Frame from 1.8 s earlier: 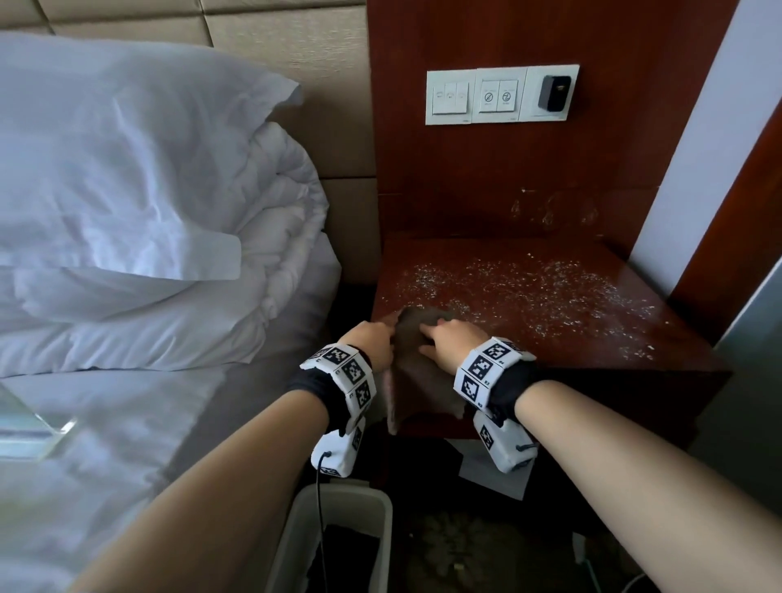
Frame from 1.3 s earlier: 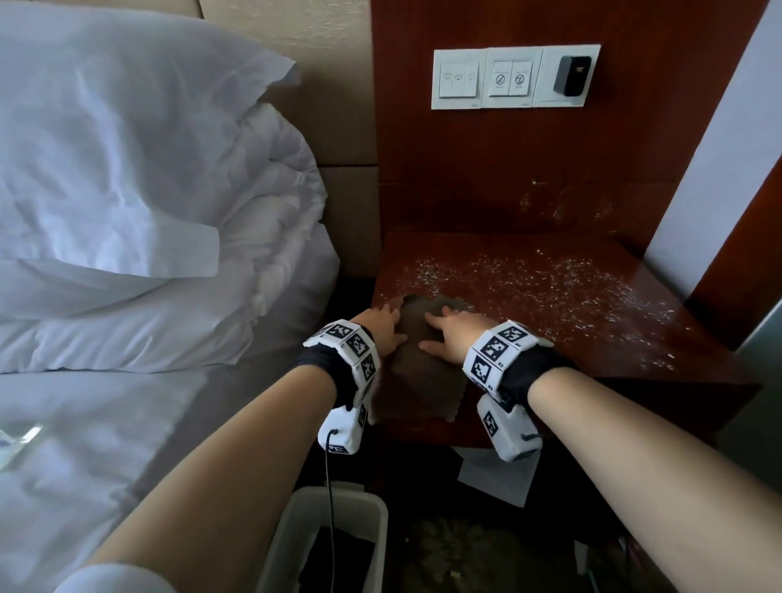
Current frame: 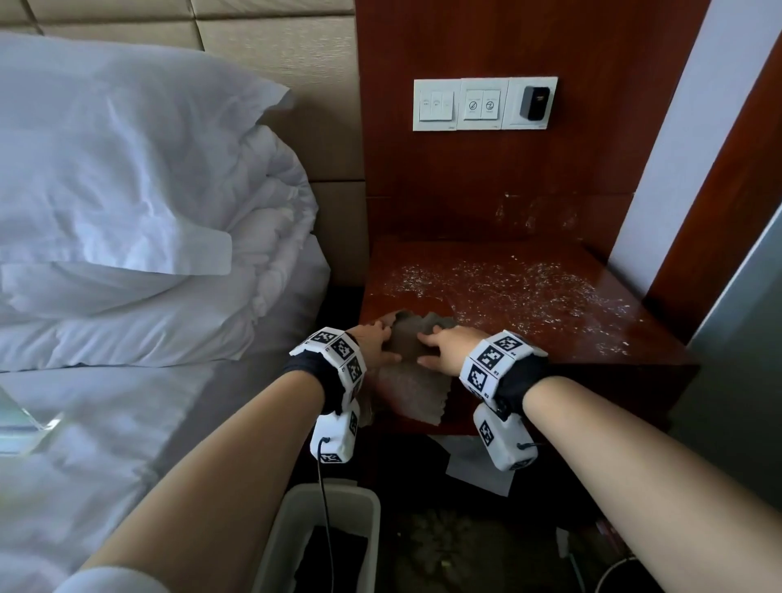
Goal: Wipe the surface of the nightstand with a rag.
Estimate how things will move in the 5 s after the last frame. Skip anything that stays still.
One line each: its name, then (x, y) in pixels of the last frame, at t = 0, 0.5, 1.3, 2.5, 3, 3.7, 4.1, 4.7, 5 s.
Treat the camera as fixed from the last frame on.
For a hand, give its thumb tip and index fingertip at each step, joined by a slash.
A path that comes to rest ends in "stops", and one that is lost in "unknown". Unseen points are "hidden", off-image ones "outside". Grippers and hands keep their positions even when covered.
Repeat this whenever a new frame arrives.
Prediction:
brown rag: (412, 364) (408, 340) (403, 329) (404, 319) (402, 320) (402, 306) (404, 312) (401, 309) (403, 298)
left hand: (400, 351)/(388, 322) (398, 329)/(383, 300) (397, 319)/(385, 287) (401, 310)/(388, 289) (404, 304)/(381, 275) (406, 293)/(384, 267) (402, 317)/(385, 285) (406, 294)/(386, 266) (410, 283)/(388, 258)
right hand: (419, 357)/(416, 329) (413, 334)/(409, 307) (417, 312)/(410, 297) (424, 305)/(417, 298) (458, 294)/(460, 267) (464, 299)/(470, 274) (445, 308)/(449, 267) (444, 317)/(458, 264) (443, 318)/(458, 265)

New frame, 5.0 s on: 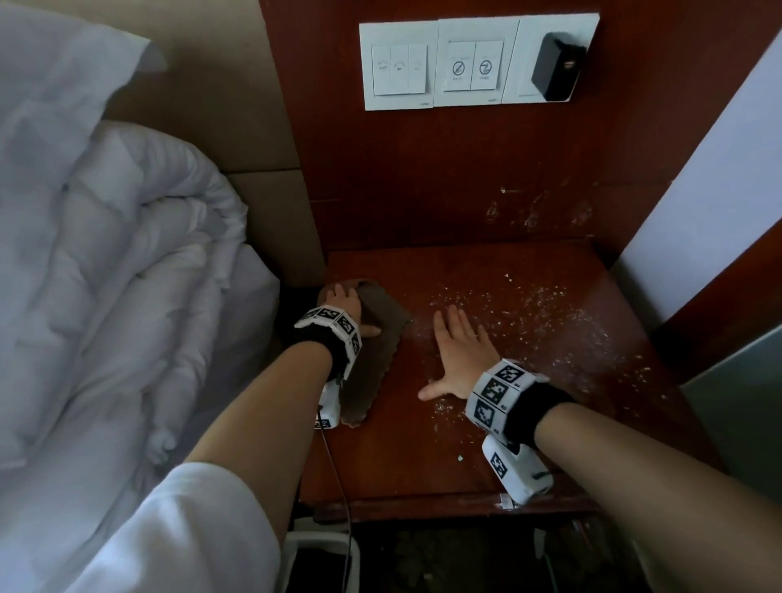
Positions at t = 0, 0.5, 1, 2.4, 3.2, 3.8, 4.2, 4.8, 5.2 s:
brown rag: (369, 345) (370, 360) (368, 360) (371, 362) (372, 322) (377, 352) (392, 337) (382, 343) (411, 315)
left hand: (376, 329)/(347, 286) (370, 370)/(350, 320) (371, 361)/(349, 310) (376, 367)/(353, 316) (380, 320)/(355, 280) (388, 364)/(365, 315) (428, 345)/(406, 301) (308, 367)/(284, 326) (359, 365)/(335, 314)
right hand: (418, 396)/(438, 309) (417, 395)/(437, 317) (416, 394)/(436, 317) (417, 394)/(435, 316) (417, 392)/(434, 312) (433, 376)/(457, 311) (509, 385)/(532, 327) (357, 390)/(343, 342) (400, 350)/(399, 303)

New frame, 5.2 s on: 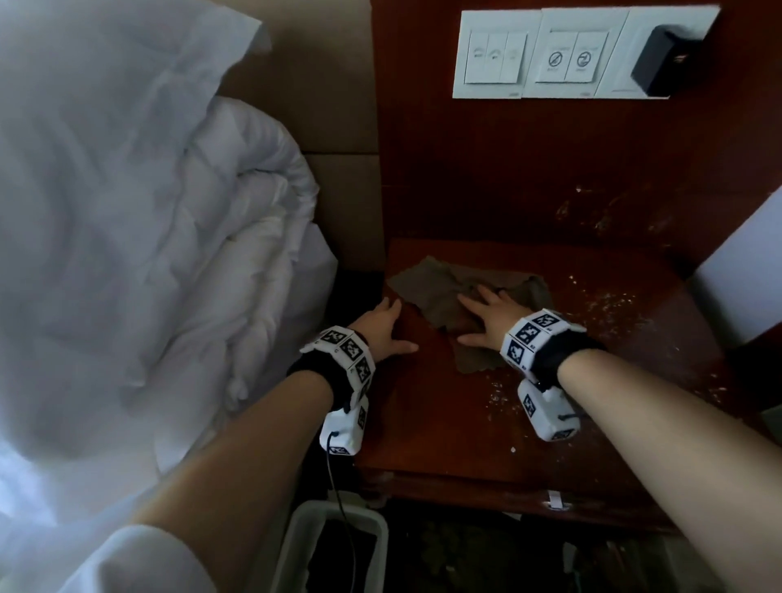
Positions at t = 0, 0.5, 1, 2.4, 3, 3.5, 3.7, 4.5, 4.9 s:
brown rag: (470, 306) (476, 294) (474, 275) (513, 267) (523, 289) (517, 271) (518, 268) (599, 292) (621, 313)
left hand: (417, 347)/(396, 297) (429, 357)/(409, 290) (429, 355)/(408, 288) (459, 333)/(413, 285) (472, 316)/(422, 284) (471, 314)/(423, 278) (470, 314)/(423, 273) (474, 309)/(423, 264) (526, 336)/(495, 277)
right hand: (457, 338)/(459, 293) (453, 324)/(460, 275) (449, 304)/(458, 259) (484, 290)/(494, 248) (502, 324)/(503, 274) (492, 294)/(499, 250) (490, 289)/(498, 247) (570, 319)/(583, 277) (597, 348)/(605, 300)

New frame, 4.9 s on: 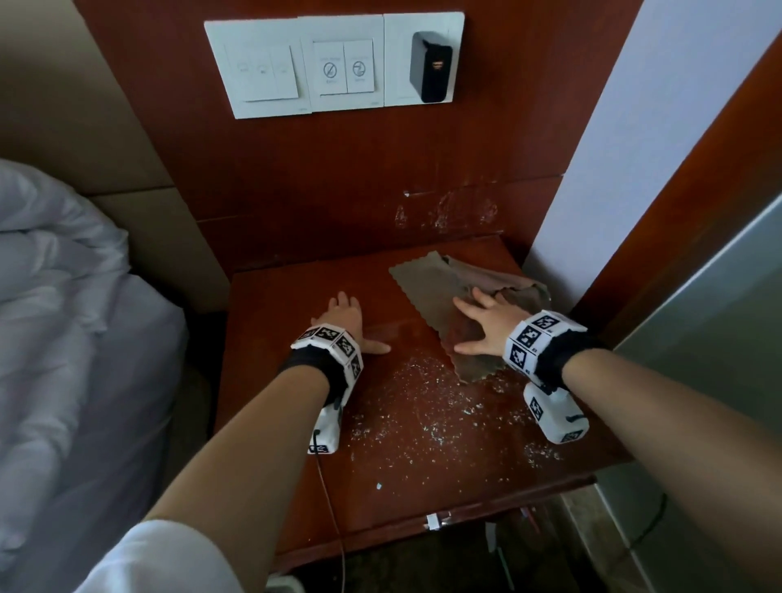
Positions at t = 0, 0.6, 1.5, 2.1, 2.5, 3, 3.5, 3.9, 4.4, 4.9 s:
brown rag: (468, 307) (459, 275) (465, 272) (500, 308) (508, 329) (512, 346) (505, 322) (515, 341) (525, 378) (526, 391)
left hand: (386, 351)/(350, 295) (388, 348)/(352, 287) (392, 333)/(353, 276) (388, 338)/(355, 285) (379, 361)/(352, 309) (372, 382)/(350, 328) (372, 382)/(350, 323) (375, 378)/(352, 323) (375, 378)/(353, 328) (372, 384)/(353, 335)
right hand: (453, 347)/(454, 296) (440, 302)/(450, 260) (449, 298)/(458, 258) (501, 344)/(500, 302) (510, 370)/(510, 324) (510, 389)/(514, 338) (502, 357)/(505, 310) (514, 386)/(517, 332) (524, 435)/(529, 370) (523, 450)/(526, 374)

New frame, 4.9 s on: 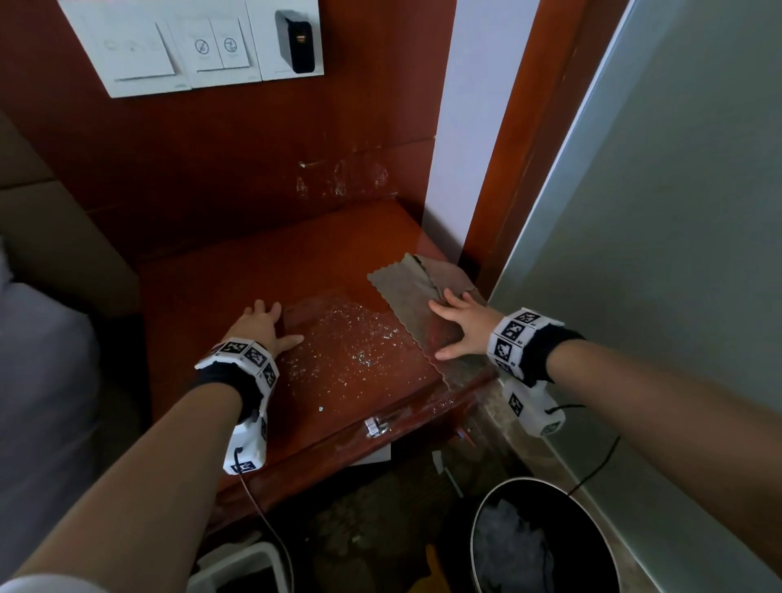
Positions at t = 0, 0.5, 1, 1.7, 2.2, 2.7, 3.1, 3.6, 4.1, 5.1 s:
brown rag: (430, 312) (411, 281) (409, 282) (427, 317) (413, 299) (397, 275) (406, 297) (417, 333) (416, 335) (382, 302)
left hand: (300, 335)/(276, 298) (302, 335)/(275, 296) (301, 336)/(275, 296) (301, 336)/(275, 298) (302, 335)/(276, 297) (301, 335)/(276, 296) (300, 337)/(275, 298) (288, 361)/(268, 323) (277, 379)/(261, 338) (276, 364)/(258, 321)
right hand: (435, 356)/(429, 300) (399, 313)/(401, 267) (398, 316)/(399, 272) (413, 363)/(403, 306) (394, 343)/(388, 291) (373, 317)/(372, 269) (382, 340)/(378, 289) (388, 382)/(379, 323) (385, 392)/(376, 331) (346, 352)/(341, 299)

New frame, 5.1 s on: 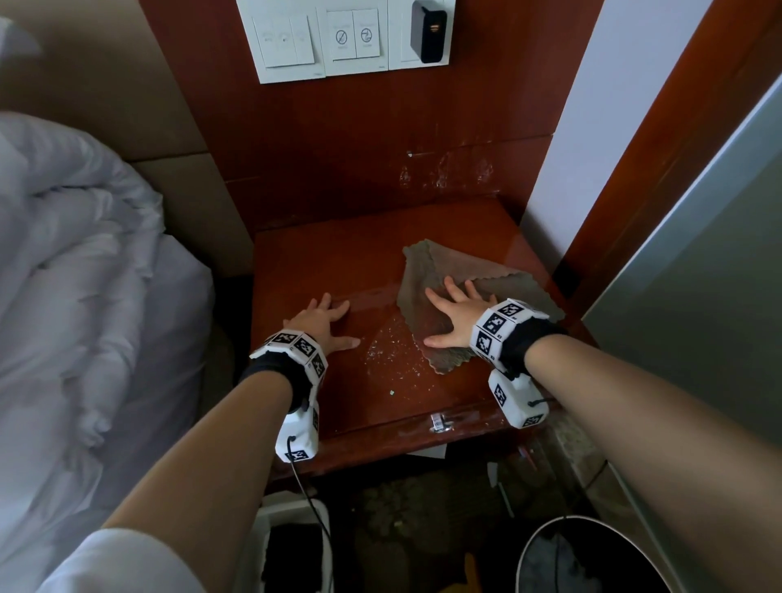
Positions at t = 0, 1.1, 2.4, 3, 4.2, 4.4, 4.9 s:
brown rag: (467, 301) (470, 347) (417, 279) (424, 298) (420, 343) (407, 350) (363, 393)
left hand: (357, 341)/(346, 298) (353, 383)/(340, 333) (353, 331)/(345, 290) (353, 330)/(344, 289) (425, 372)/(418, 315) (415, 386)/(409, 328) (342, 433)/(349, 380)
right hand: (423, 344)/(426, 291) (425, 393)/(424, 334) (384, 318)/(384, 270) (388, 342)/(386, 289) (483, 311)/(483, 285) (470, 323)/(470, 295) (408, 347)/(405, 316)

